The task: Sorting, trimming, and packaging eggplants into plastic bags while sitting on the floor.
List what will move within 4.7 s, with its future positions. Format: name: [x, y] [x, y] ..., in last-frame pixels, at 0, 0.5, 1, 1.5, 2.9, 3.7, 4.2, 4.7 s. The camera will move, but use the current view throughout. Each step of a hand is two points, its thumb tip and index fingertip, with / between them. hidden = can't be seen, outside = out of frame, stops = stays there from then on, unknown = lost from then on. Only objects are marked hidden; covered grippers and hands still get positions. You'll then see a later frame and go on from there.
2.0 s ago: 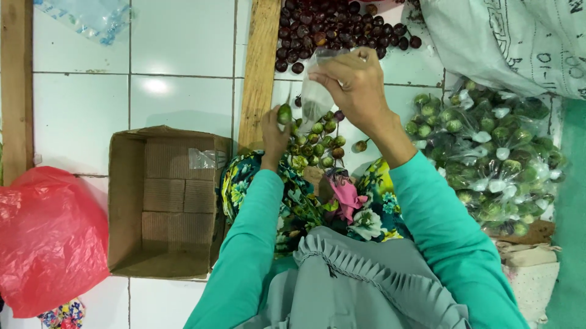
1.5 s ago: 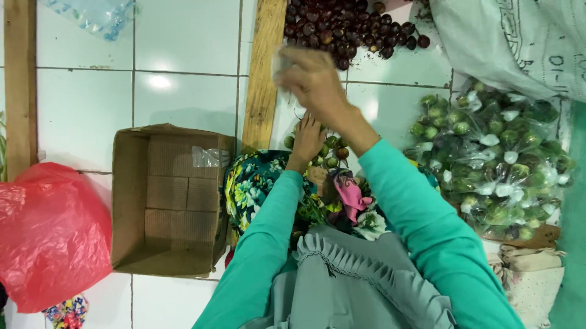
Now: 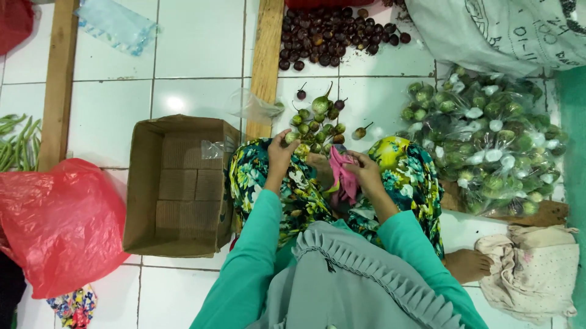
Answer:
pink patterned cloth: [342, 176] [370, 187] [362, 195] [361, 196] [354, 192] [360, 193] [350, 187] [356, 194]
round green eggplant: [290, 138] [337, 185] [378, 227] [371, 216] [349, 195] [355, 197] [354, 215] [380, 257]
left hand: [298, 141]/[291, 130] [334, 174]/[325, 146] [356, 192]/[342, 159] [355, 193]/[336, 157] [348, 182]/[332, 150] [349, 181]/[342, 155] [339, 189]/[328, 154] [360, 239]/[370, 211]
right hand: [345, 167]/[347, 151] [382, 159]/[376, 153] [364, 164]/[360, 164] [364, 166]/[353, 165] [348, 172]/[350, 167] [357, 171]/[355, 155] [373, 171]/[366, 167] [359, 181]/[356, 183]

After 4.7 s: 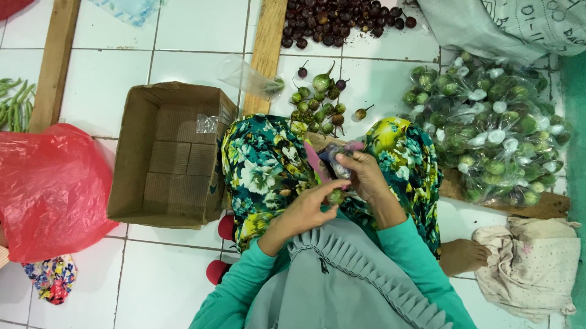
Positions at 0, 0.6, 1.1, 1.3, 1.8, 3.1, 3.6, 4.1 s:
pink patterned cloth: [333, 162] [338, 169] [330, 165] [323, 173] [318, 174] [326, 163] [324, 165] [334, 172]
round green eggplant: [335, 196] [301, 165] [317, 164] [309, 158] [305, 154] [308, 160] stops
left hand: [337, 210]/[348, 182] [303, 174]/[300, 153] [320, 173]/[316, 153] [314, 167]/[310, 145] [307, 163]/[305, 143] [314, 168]/[311, 152] [313, 168]/[296, 138] [314, 168]/[300, 141]
right hand: [340, 155]/[338, 158] [365, 155]/[362, 151] [331, 173]/[329, 156] [329, 178]/[323, 163] [324, 178]/[315, 163] [329, 171]/[324, 154] [326, 173]/[321, 153] [336, 165]/[332, 139]

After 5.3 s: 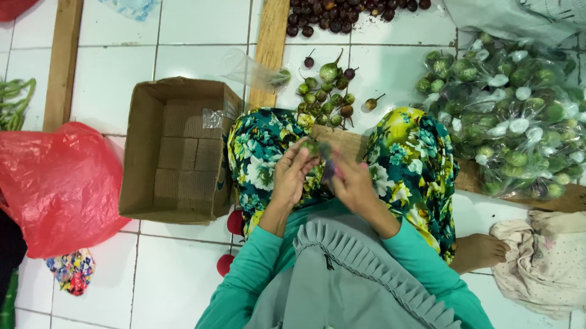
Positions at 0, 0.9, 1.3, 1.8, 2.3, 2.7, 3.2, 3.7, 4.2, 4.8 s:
pink patterned cloth: [331, 164] [327, 163] [331, 166] [335, 153] [327, 157] [326, 161] [330, 160] [328, 155] [325, 161] [333, 166]
round green eggplant: [310, 148] [315, 148] [304, 145] [320, 151] [317, 150] [317, 151] [317, 148] [317, 148] [316, 150] [321, 154]
left hand: [304, 151]/[308, 138] [310, 153]/[314, 141] [293, 147]/[296, 136] [314, 156]/[315, 140] [313, 156]/[305, 136] [312, 158]/[305, 139] [311, 155]/[310, 141] [319, 157]/[315, 139] [316, 159]/[313, 136] [321, 162]/[319, 141]
right hand: [335, 175]/[332, 154] [329, 176]/[322, 159] [333, 175]/[329, 158] [335, 167]/[334, 141] [334, 168]/[329, 151] [332, 171]/[327, 155] [333, 171]/[331, 151] [329, 173]/[331, 150] [327, 178]/[326, 157] [337, 170]/[331, 154]

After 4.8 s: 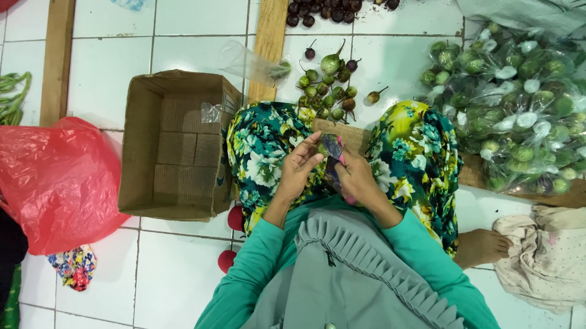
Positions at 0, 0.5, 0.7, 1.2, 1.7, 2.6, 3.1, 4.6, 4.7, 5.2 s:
pink patterned cloth: [334, 160] [326, 156] [324, 154] [326, 151] [325, 149] [335, 149] [330, 152] [326, 161] [328, 162] [342, 180]
round green eggplant: [322, 148] [317, 144] [315, 145] [316, 145] [316, 147] [316, 144] [316, 147] [317, 135] [318, 136] [329, 154]
left hand: [322, 157]/[319, 134] [315, 148]/[318, 132] [313, 152]/[313, 133] [309, 149]/[313, 144] [308, 146]/[314, 144] [309, 147]/[313, 136] [311, 150]/[315, 137] [311, 142]/[310, 130] [312, 144]/[312, 130] [325, 167]/[320, 144]
right hand: [338, 164]/[333, 148] [328, 173]/[326, 157] [330, 168]/[328, 153] [329, 163]/[327, 151] [332, 162]/[325, 151] [338, 154]/[336, 135] [332, 156]/[327, 143] [329, 171]/[326, 157] [332, 171]/[328, 157] [342, 186]/[340, 177]

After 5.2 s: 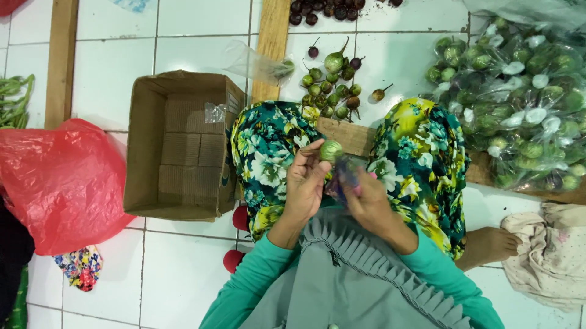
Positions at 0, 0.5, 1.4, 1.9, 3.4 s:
pink patterned cloth: [344, 178] [344, 199] [359, 186] [359, 183] [356, 194]
round green eggplant: [331, 152] [337, 166] [342, 174] [341, 171] [336, 173]
left hand: [327, 165]/[322, 142] [332, 179]/[328, 155] [344, 184]/[336, 155] [342, 180]/[338, 161] [341, 184]/[323, 141]
right hand: [344, 185]/[342, 176] [348, 211]/[342, 198] [354, 196]/[352, 191] [355, 195]/[353, 187] [356, 199]/[354, 193]

